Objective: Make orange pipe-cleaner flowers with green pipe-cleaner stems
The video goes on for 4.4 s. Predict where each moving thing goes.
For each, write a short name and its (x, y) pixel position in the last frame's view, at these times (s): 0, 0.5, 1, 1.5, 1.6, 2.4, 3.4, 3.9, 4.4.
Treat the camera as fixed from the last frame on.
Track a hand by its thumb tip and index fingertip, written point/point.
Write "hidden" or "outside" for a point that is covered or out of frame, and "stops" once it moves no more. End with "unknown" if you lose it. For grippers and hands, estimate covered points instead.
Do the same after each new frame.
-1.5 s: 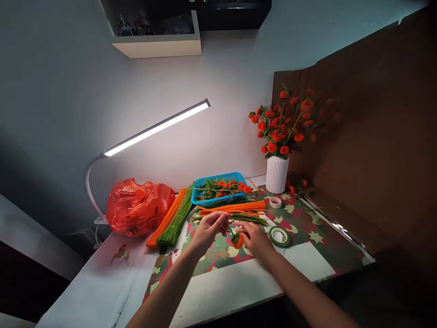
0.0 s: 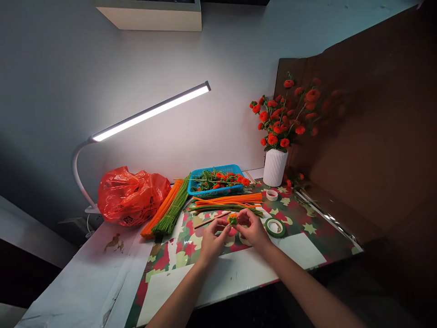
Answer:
left hand: (231, 225)/(229, 223) (230, 228)/(231, 223) (228, 230)/(231, 232) (229, 226)/(227, 228) (227, 223)/(224, 225) (222, 223)/(222, 222) (119, 188)/(118, 191) (135, 172)/(132, 165) unknown
right hand: (234, 224)/(237, 219) (235, 225)/(234, 228) (233, 230)/(232, 236) (233, 225)/(233, 230) (232, 227)/(233, 226) (231, 229)/(230, 225) (235, 227)/(230, 227) (236, 229)/(231, 230) (235, 230)/(230, 232)

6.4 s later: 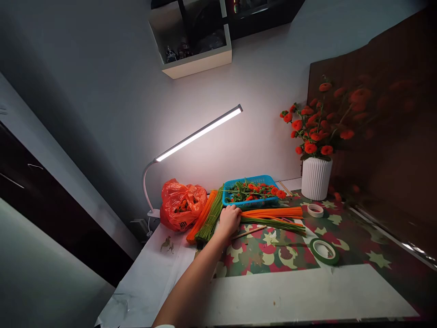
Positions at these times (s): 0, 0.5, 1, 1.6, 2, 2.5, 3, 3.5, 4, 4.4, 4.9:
orange pipe cleaner: hidden hidden hidden hidden hidden (256, 202) (284, 216) (313, 215) (270, 256) (251, 264) (249, 265)
orange pipe cleaner: hidden hidden hidden hidden hidden (258, 203) (288, 217) (317, 213) (273, 257) (253, 265) (256, 264)
left hand: (240, 214)/(241, 214) (242, 215)/(242, 214) (238, 213)/(240, 212) (238, 213)/(242, 214) (237, 210)/(240, 212) (234, 208)/(236, 208) (251, 217)/(250, 224) (241, 212)/(243, 211) (253, 210)/(257, 210) (253, 221)/(255, 230) (243, 214)/(247, 222)

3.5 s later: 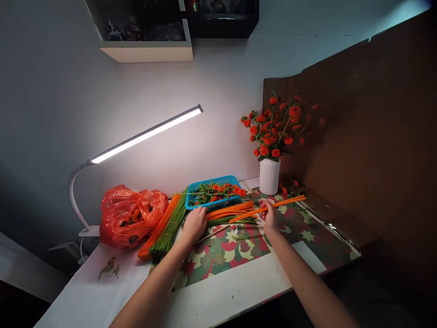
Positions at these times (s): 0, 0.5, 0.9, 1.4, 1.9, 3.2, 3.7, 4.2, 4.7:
orange pipe cleaner: (267, 210) (230, 255) (211, 268) (209, 270) (144, 258) (170, 280) (167, 279) (170, 269) (169, 260)
orange pipe cleaner: (270, 208) (233, 255) (213, 268) (216, 266) hidden (257, 248) (260, 249) (262, 244) (260, 247)
left hand: (206, 216)/(207, 214) (215, 212)/(220, 212) (214, 223)/(217, 232) (204, 217)/(208, 225) (195, 224)/(197, 224) (218, 244)/(218, 244) (220, 247)/(216, 250) (217, 246)/(215, 251) (219, 252)/(221, 254)
right hand: (267, 198)/(264, 209) (213, 238)/(223, 246) (213, 218)/(212, 223) (216, 208)/(217, 211) (233, 206)/(232, 210) (221, 237)/(222, 248) (217, 247)/(229, 249) (218, 248)/(226, 253) (220, 244)/(225, 255)

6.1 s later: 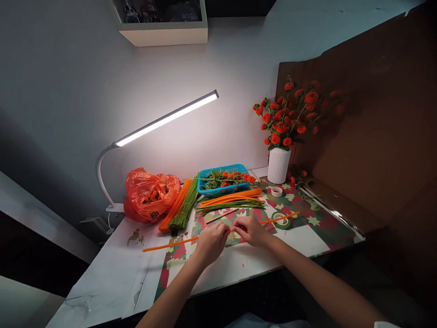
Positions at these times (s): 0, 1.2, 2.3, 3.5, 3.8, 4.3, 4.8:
orange pipe cleaner: (184, 241) (187, 258) (182, 261) (186, 252) (189, 242) (200, 268) (184, 238)
orange pipe cleaner: (267, 222) (270, 209) (270, 215) (277, 225) (278, 226) (270, 213) (277, 229)
right hand: (234, 228)/(236, 232) (235, 231)/(235, 237) (238, 232)/(239, 236) (237, 237)/(240, 241) (237, 238)/(239, 242) (236, 232)/(237, 236) (236, 234)/(238, 239)

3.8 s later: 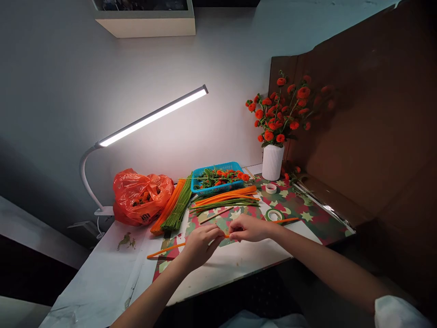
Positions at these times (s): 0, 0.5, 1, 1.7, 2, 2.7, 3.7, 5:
orange pipe cleaner: (181, 245) (193, 271) (176, 241) (171, 258) (183, 241) (180, 249) (212, 220) (268, 209)
orange pipe cleaner: (271, 223) (264, 211) (271, 226) (262, 215) (266, 221) (276, 226) (302, 202) (334, 214)
left hand: (223, 236)/(225, 241) (225, 236)/(221, 243) (221, 236)/(225, 234) (226, 237)/(221, 245) (221, 236)/(224, 234) (223, 244)/(223, 251) (200, 225)/(197, 232) (195, 214)/(197, 215)
right hand: (231, 238)/(233, 242) (230, 231)/(231, 235) (230, 234)/(232, 239) (231, 232)/(232, 236) (230, 234)/(232, 238) (230, 250)/(234, 250) (267, 206)/(268, 210) (238, 195)/(238, 203)

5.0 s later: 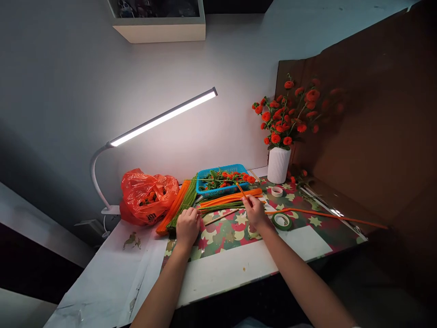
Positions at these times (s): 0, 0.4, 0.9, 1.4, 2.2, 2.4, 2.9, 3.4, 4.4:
orange pipe cleaner: (275, 212) (274, 213) (265, 216) (263, 217) (265, 217) (266, 215) (267, 201) (255, 202) (253, 202)
orange pipe cleaner: (346, 219) (344, 218) (335, 216) (331, 216) (331, 217) (331, 216) (325, 210) (293, 200) (291, 199)
thin wooden stick: (221, 218) (220, 218) (220, 214) (219, 203) (229, 213) (241, 235) (241, 226) (224, 223) (234, 234)
left hand: (201, 215)/(202, 216) (199, 216)/(200, 217) (215, 218)/(215, 222) (217, 216)/(217, 216) (220, 225)/(222, 224) (225, 236)/(229, 236) (227, 229)/(229, 228) (223, 225)/(222, 223) (219, 228)/(218, 226)
right hand: (244, 197)/(244, 205) (237, 203)/(238, 206) (230, 214)/(229, 218) (228, 220)/(227, 224) (228, 221)/(229, 225) (228, 223)/(230, 225) (231, 218)/(233, 219) (221, 219)/(225, 223) (223, 222)/(229, 225)

